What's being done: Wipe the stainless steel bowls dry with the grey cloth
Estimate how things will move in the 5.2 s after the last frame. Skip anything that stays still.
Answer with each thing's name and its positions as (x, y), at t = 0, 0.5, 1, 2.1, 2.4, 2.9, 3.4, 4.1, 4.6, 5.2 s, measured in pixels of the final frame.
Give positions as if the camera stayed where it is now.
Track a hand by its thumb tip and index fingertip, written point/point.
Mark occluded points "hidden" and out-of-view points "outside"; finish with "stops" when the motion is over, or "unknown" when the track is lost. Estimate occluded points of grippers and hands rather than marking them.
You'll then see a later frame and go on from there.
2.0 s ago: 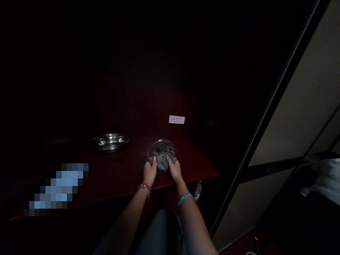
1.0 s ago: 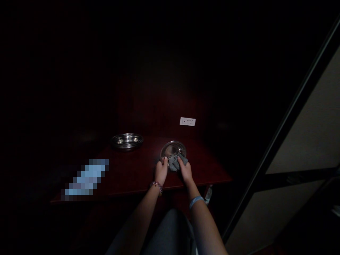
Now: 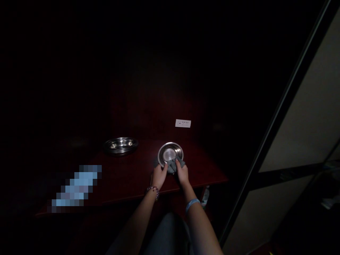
left hand: (168, 165)/(168, 167) (163, 161)/(166, 165) (166, 163)/(166, 163) (162, 161)/(162, 158) (167, 163)/(166, 161) (164, 162)/(164, 160) (163, 162)/(164, 162) stops

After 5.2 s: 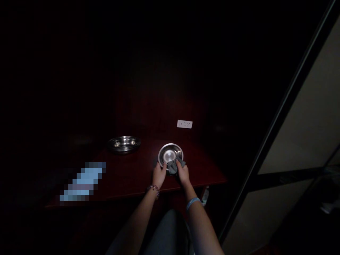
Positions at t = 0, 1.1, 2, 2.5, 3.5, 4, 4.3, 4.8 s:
small stainless steel bowl: (171, 157) (171, 155) (170, 156) (171, 156) (171, 157) (173, 156) (172, 156) (166, 144)
grey cloth: (175, 166) (175, 165) (175, 165) (175, 166) (175, 165) (176, 164) (174, 165) (167, 152)
left hand: (165, 163)/(165, 162) (167, 163)/(166, 160) (167, 163)/(166, 160) (167, 163)/(166, 160) (165, 161)/(166, 162) (171, 163)/(167, 158) (167, 163)/(167, 161) (161, 148)/(160, 145)

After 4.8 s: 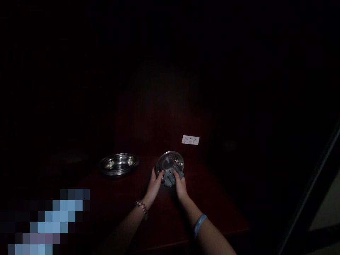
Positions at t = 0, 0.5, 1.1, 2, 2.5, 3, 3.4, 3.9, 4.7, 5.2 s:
small stainless steel bowl: (170, 166) (169, 169) (171, 167) (170, 171) (171, 169) (171, 171) (168, 172) (172, 171) (172, 174) (172, 171)
right hand: (174, 171)/(172, 171) (173, 173)/(170, 175) (177, 170)/(175, 175) (174, 174)/(172, 179) (178, 172)/(175, 178) (176, 173)/(175, 174) (175, 174)/(174, 178) unknown

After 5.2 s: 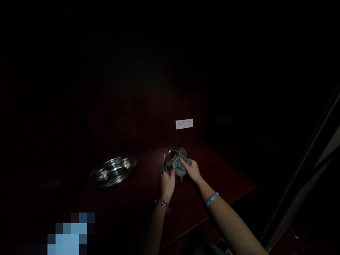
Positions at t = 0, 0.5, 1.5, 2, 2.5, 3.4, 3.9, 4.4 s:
small stainless steel bowl: (176, 161) (179, 160) (174, 162) (171, 159) (169, 165) (169, 164) (174, 166) hidden
grey cloth: (180, 166) (184, 162) (180, 165) (179, 170) (180, 167) (189, 156) (180, 160) (177, 162)
left hand: (174, 169)/(165, 156) (176, 167)/(165, 157) (166, 164)/(166, 160) (163, 166)/(166, 163) (160, 165)/(164, 165) (166, 170)/(164, 166) (168, 166)/(169, 165) unknown
right hand: (181, 160)/(182, 166) (186, 157)/(185, 163) (182, 160)/(182, 165) (180, 163)/(181, 170) (182, 162)/(181, 166) (192, 156)/(193, 154) (181, 165)/(181, 157) (180, 168)/(178, 158)

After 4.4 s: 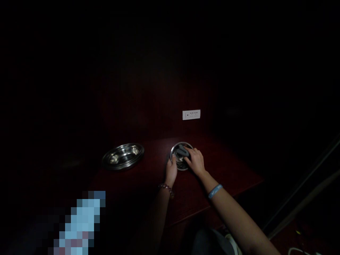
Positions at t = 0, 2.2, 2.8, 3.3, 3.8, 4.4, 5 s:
small stainless steel bowl: hidden (174, 152) (179, 153) (179, 154) (180, 153) (182, 152) (183, 149)
grey cloth: (183, 152) (199, 151) (196, 151) (192, 151) stops
right hand: (185, 157)/(184, 148) (208, 148)/(205, 143) (204, 147)/(197, 145) (200, 145)/(194, 142) (188, 150)/(190, 143) (186, 152)/(185, 154) (189, 150)/(189, 154)

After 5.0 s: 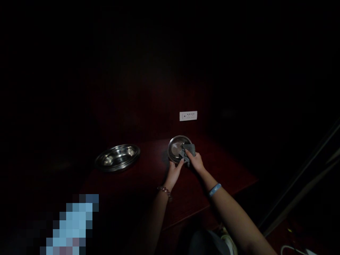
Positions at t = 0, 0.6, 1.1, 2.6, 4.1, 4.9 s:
left hand: (184, 159)/(177, 152) (166, 154)/(169, 154) unknown
right hand: (186, 151)/(186, 155) (180, 157)/(179, 162) (186, 150)/(185, 155) (186, 150)/(184, 153) unknown

